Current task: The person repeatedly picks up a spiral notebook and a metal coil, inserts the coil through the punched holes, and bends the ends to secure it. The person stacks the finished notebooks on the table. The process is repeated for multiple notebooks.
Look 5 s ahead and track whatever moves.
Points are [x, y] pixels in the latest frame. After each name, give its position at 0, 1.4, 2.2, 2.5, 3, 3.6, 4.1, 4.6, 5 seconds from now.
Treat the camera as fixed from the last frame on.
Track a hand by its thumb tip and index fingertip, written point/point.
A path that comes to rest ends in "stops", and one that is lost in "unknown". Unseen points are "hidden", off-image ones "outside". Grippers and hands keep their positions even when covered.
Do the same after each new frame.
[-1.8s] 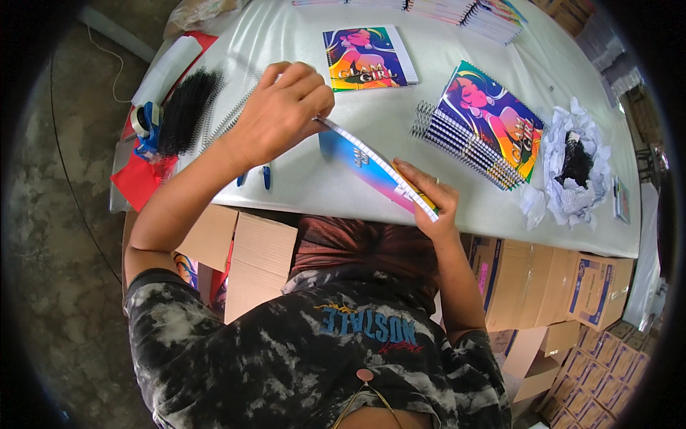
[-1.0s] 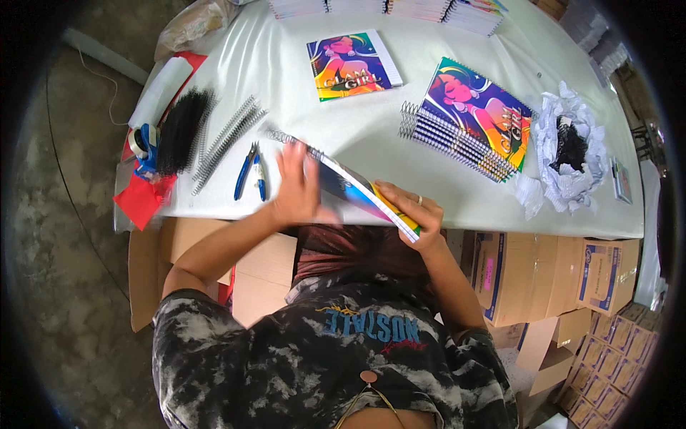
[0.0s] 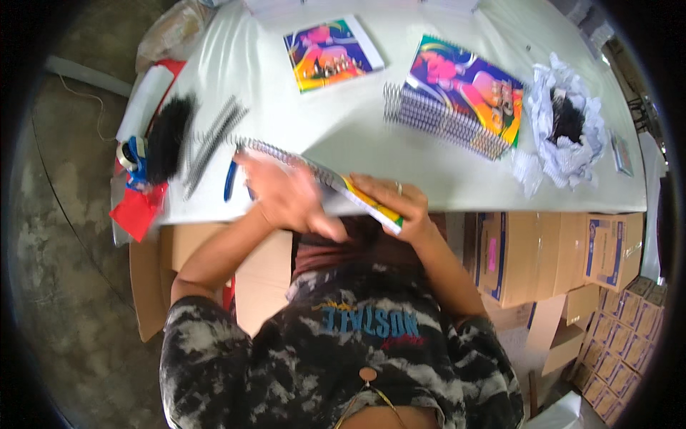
Glam Girl notebook: [341, 193] [309, 151] [336, 205] [405, 140] [474, 84] [467, 81] stops
black metal spiral coil: [260, 148] [310, 131] [375, 179] [467, 129] [487, 57] [480, 51] stops
left hand: [346, 242]/[331, 175] [375, 245]/[362, 182] [317, 167]/[321, 155] [353, 123]/[351, 93] [411, 61]/[402, 67] [332, 82]/[332, 63] [329, 84]/[330, 64] stops
right hand: [364, 206]/[359, 182] [344, 198]/[344, 159] [335, 179]/[347, 167] [508, 139]/[529, 117] [510, 123]/[516, 115] [470, 136]/[496, 118] [368, 155]/[367, 136] [366, 157]/[363, 140] [365, 157]/[363, 142]

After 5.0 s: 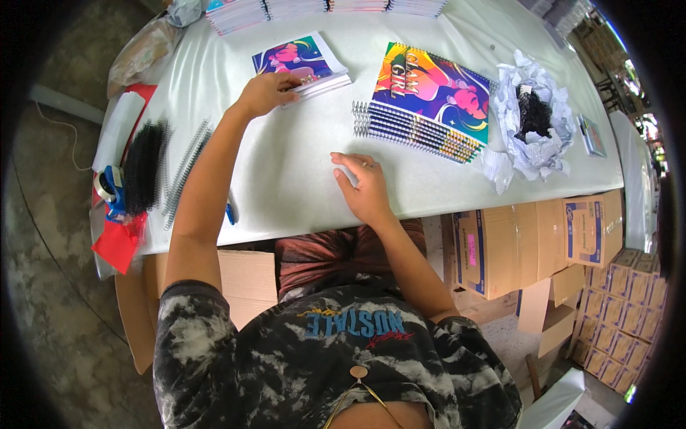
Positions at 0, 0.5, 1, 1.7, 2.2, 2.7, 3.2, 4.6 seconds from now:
Glam Girl notebook: [294, 63] [294, 62] [271, 57] [260, 60] [281, 68] [278, 75] [265, 78] [323, 167]
left hand: [294, 98]/[297, 81] [294, 95]/[295, 78] [264, 80]/[265, 76] [259, 82]/[257, 76] [269, 90]/[264, 79] [287, 108]/[287, 102] [202, 122]/[172, 108] [178, 142]/[174, 146]
right hand: [337, 174]/[334, 158] [338, 173]/[334, 158] [287, 97]/[302, 80] [293, 106]/[297, 94] [301, 114]/[279, 97] [290, 92]/[259, 72] [290, 93]/[293, 78] [364, 171]/[360, 146]

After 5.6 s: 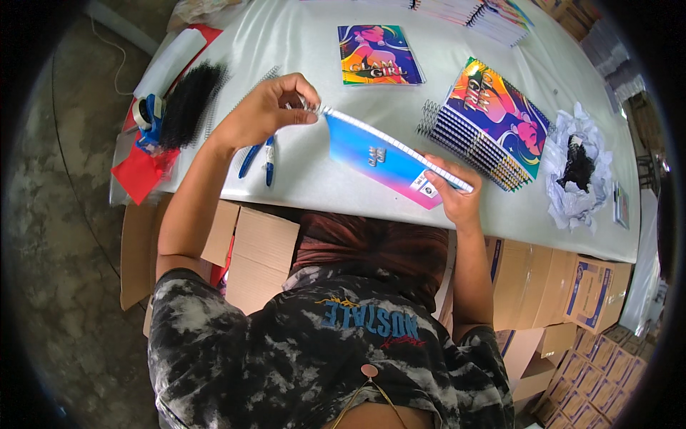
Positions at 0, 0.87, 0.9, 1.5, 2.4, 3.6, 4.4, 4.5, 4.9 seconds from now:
Glam Girl notebook: [390, 159] [383, 168] [382, 170] [376, 191] [374, 198] [372, 176] [393, 156] [359, 204] [364, 205]
black metal spiral coil: [300, 104] [317, 117] [319, 124] [298, 121] [303, 133] [357, 151] [408, 151] [393, 171] [408, 184]
left hand: [321, 106]/[319, 105] [318, 129]/[323, 107] [319, 131]/[325, 108] [343, 224]/[344, 170] [348, 253]/[366, 200] [373, 267]/[392, 221] [356, 222]/[357, 161] [313, 171]/[323, 158] [356, 157]/[365, 152]
right hand: [427, 175]/[425, 155] [414, 187]/[409, 166] [413, 188]/[409, 167] [402, 204]/[398, 184] [390, 205]/[390, 184] [388, 198]/[391, 170] [327, 241]/[370, 157] [332, 205]/[347, 138] [374, 168]/[375, 158]

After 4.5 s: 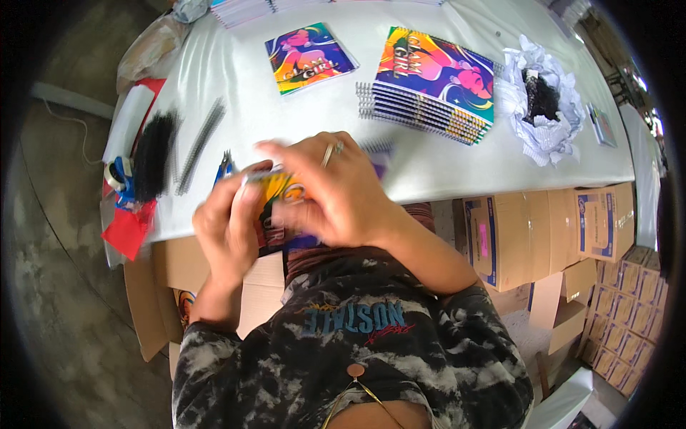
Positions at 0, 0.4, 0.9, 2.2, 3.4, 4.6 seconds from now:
Glam Girl notebook: [300, 202] [315, 201] [327, 195] [436, 69] stops
black metal spiral coil: [322, 161] [352, 168] [357, 171] [445, 38] stops
Glam Girl notebook: [310, 58] [310, 58] [310, 58] [307, 60] [354, 148] [357, 137]
left hand: [251, 184]/[261, 170] [294, 159]/[302, 152] [312, 168]/[305, 160] [308, 47]/[302, 37] [307, 154]/[305, 138] [251, 112]/[257, 135]
right hand: [275, 210]/[267, 146] [314, 164]/[314, 154] [322, 173]/[331, 158] [416, 181]/[436, 150] [379, 174]/[382, 162] [393, 147]/[392, 126]

